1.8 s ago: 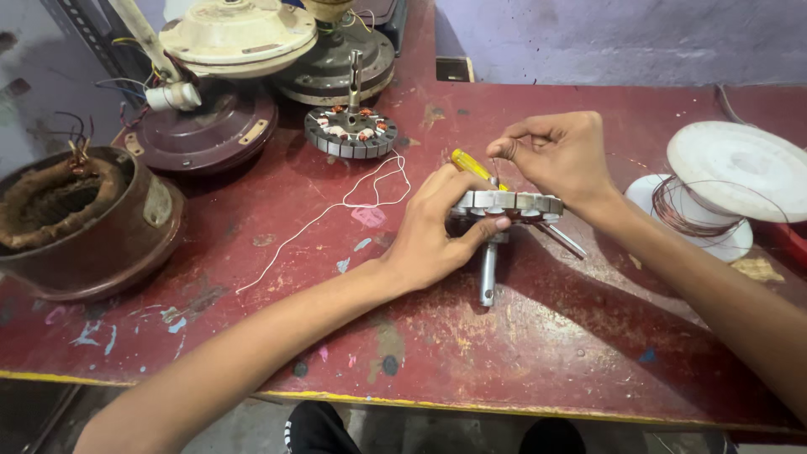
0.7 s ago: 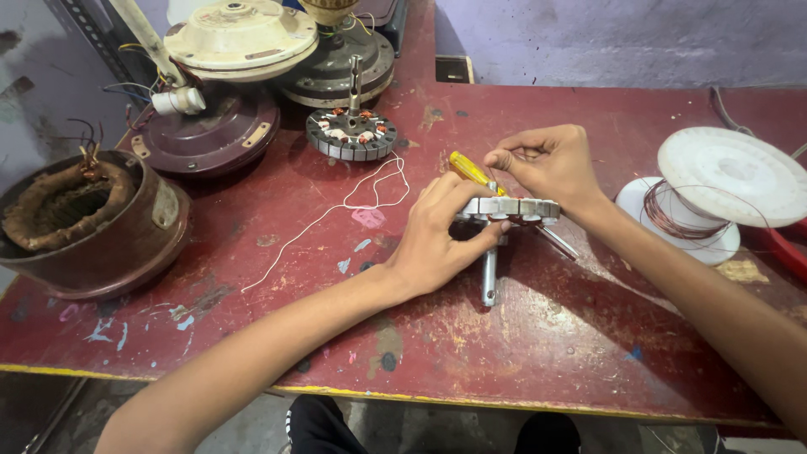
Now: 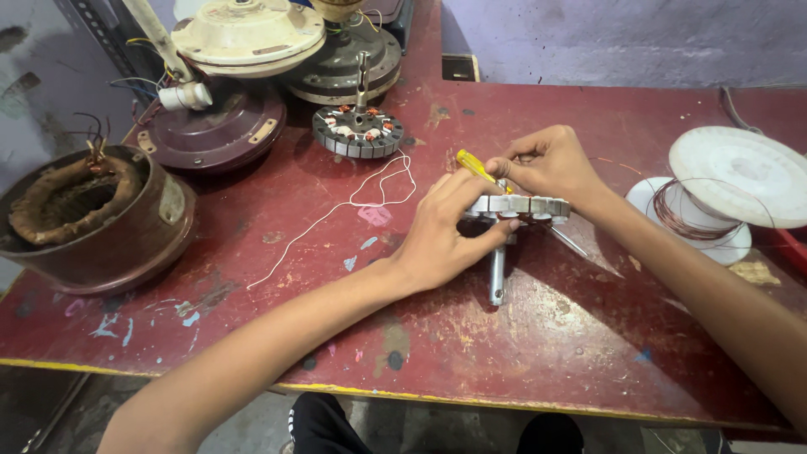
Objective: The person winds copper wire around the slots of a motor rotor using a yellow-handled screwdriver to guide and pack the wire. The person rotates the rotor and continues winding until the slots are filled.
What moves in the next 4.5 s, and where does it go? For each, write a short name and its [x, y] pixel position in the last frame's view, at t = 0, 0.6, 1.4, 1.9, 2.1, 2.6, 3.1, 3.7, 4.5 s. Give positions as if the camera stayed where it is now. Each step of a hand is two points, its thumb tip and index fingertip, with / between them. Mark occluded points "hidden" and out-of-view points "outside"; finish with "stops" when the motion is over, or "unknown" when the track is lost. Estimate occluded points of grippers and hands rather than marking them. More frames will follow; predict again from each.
thin copper wire strand: [497, 177] [500, 175] [502, 157] [497, 156] [492, 155] [492, 138] [502, 183] [500, 239] [489, 233]
left hand: [510, 230]/[499, 198] [511, 225]/[503, 192] [509, 219]/[510, 188] [505, 219]/[510, 187] [507, 221]/[510, 184] [504, 224]/[508, 178] [503, 219]/[488, 164] [481, 229]/[502, 182] [481, 221]/[497, 184]
right hand: [483, 161]/[493, 166] [481, 159]/[488, 169] [491, 162]/[495, 167] [494, 161]/[502, 167] [495, 157]/[508, 173] [510, 142]/[520, 153] [521, 193]/[540, 214] [518, 258]/[532, 266] [508, 285]/[511, 268]

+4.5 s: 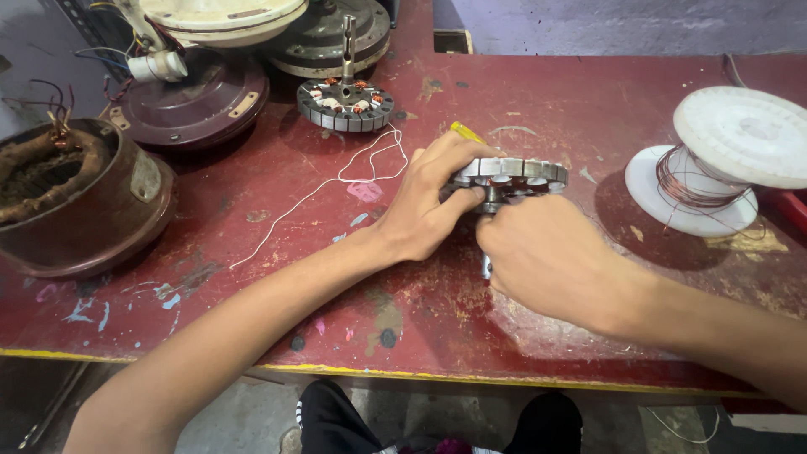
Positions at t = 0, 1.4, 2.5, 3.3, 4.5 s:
yellow-handled screwdriver: [468, 134] [468, 134] [468, 134] [715, 64] [643, 272]
left hand: [476, 198]/[492, 160] [482, 203]/[487, 146] [485, 209]/[487, 144] stops
right hand: [504, 265]/[507, 247] [514, 187]/[490, 142] [550, 197]/[563, 181] [623, 89]/[622, 75] [546, 194]/[547, 195]

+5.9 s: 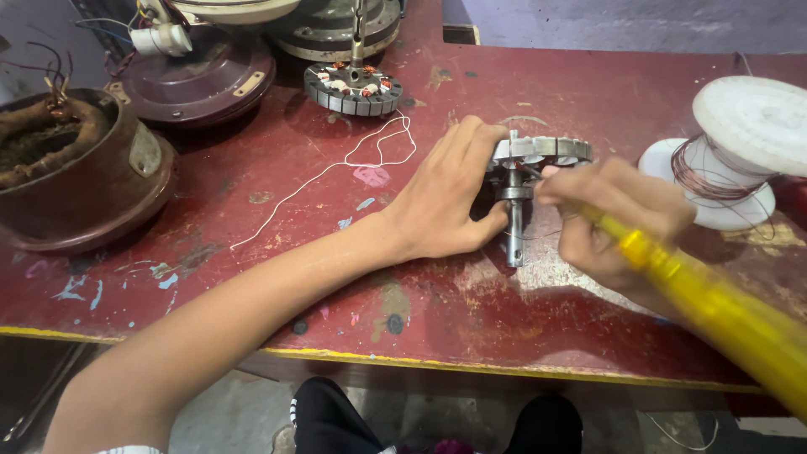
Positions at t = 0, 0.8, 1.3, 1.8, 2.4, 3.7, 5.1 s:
slotted metal motor rotor with shaft: [527, 155] [522, 155] [521, 152] [520, 153] [512, 161] [504, 163] [504, 162]
yellow-handled screwdriver: [649, 256] [635, 30] [581, 29] [603, 35] [605, 31] [570, 40] [551, 49]
left hand: [501, 208]/[504, 136] [498, 200]/[498, 133] [497, 195]/[497, 133] [496, 199]/[501, 129] [496, 201]/[494, 139] stops
right hand: [559, 179]/[540, 183] [573, 87]/[576, 86] [542, 86]/[541, 77] [549, 109]/[544, 104] [529, 119]/[532, 121] [519, 128]/[523, 120] [515, 126]/[516, 115]

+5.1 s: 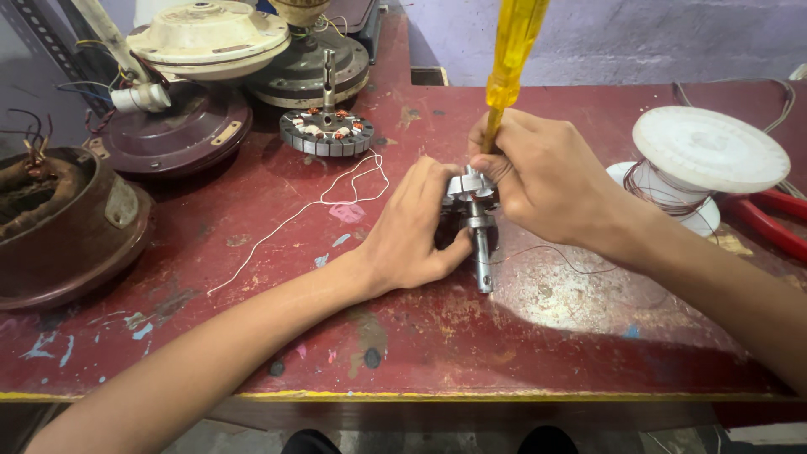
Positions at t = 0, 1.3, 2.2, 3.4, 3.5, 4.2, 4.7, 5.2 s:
slotted metal motor rotor with shaft: [475, 192] [485, 186] stops
yellow-handled screwdriver: [502, 91] [493, 163] stops
thin copper wire strand: [550, 247] [550, 247] hidden [501, 185] [502, 183] [516, 163] [499, 158] [492, 200]
left hand: [468, 232]/[458, 172] [468, 228]/[461, 171] [458, 220]/[460, 168] [454, 215]/[458, 173] [455, 217]/[459, 175] [461, 219]/[463, 172] stops
right hand: [481, 159]/[481, 148] [538, 200]/[553, 190] [460, 277]/[490, 252] [532, 154]/[542, 153] [535, 139]/[540, 139] [531, 138]/[546, 142] [517, 140]/[526, 128] [499, 156]/[502, 153]

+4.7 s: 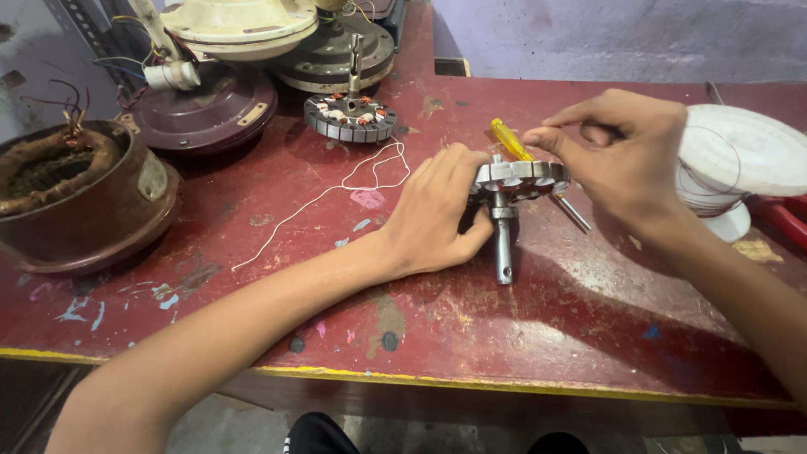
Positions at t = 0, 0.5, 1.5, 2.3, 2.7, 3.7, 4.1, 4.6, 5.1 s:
thin copper wire strand: [525, 149] [513, 192] hidden [527, 150] [535, 133] [535, 137] [523, 119] [500, 186] [550, 201]
left hand: [482, 212]/[486, 161] [483, 211]/[489, 162] [491, 210]/[492, 161] [491, 191]/[516, 158] [473, 175]/[495, 152] [483, 225]/[526, 194] [481, 225]/[516, 188] [483, 227]/[513, 188] [482, 232]/[525, 184]
right hand: [540, 133]/[550, 122] [520, 150]/[522, 147] [512, 140]/[531, 138] [532, 137]/[526, 140] [550, 122]/[555, 138] [554, 131]/[565, 128] [571, 104]/[570, 103] [515, 194]/[514, 184] [577, 202]/[574, 210]

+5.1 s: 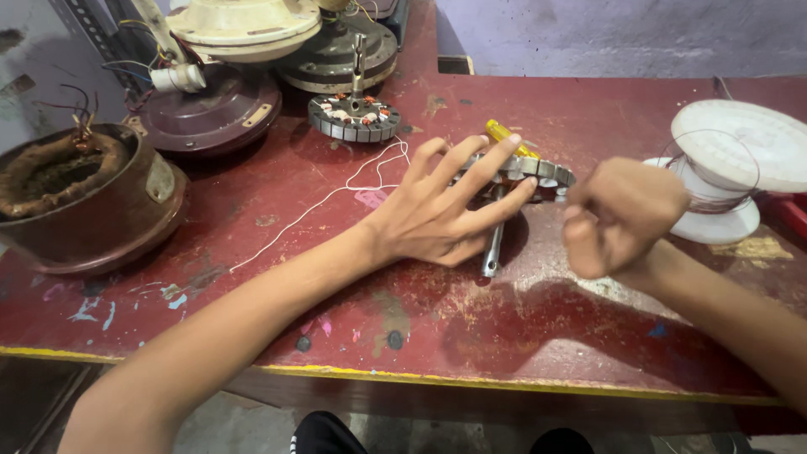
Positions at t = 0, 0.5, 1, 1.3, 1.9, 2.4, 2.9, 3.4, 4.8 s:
thin copper wire strand: [555, 199] [519, 198] [513, 203] [505, 203] [503, 237] [511, 224] [506, 219] [495, 196] [494, 244]
left hand: [487, 230]/[529, 183] [507, 191]/[487, 121] [506, 193]/[513, 162] [497, 169]/[500, 151] [486, 155]/[485, 145] [480, 167]/[494, 112] [478, 179]/[505, 142] [476, 182]/[508, 140] [506, 195]/[515, 149]
right hand: [582, 200]/[580, 208] [542, 206]/[541, 202] [535, 213]/[530, 212] [535, 232]/[528, 231] [529, 280]/[522, 277] [529, 244]/[540, 244] [523, 258]/[533, 250] [518, 263]/[530, 262] [503, 280]/[519, 280]

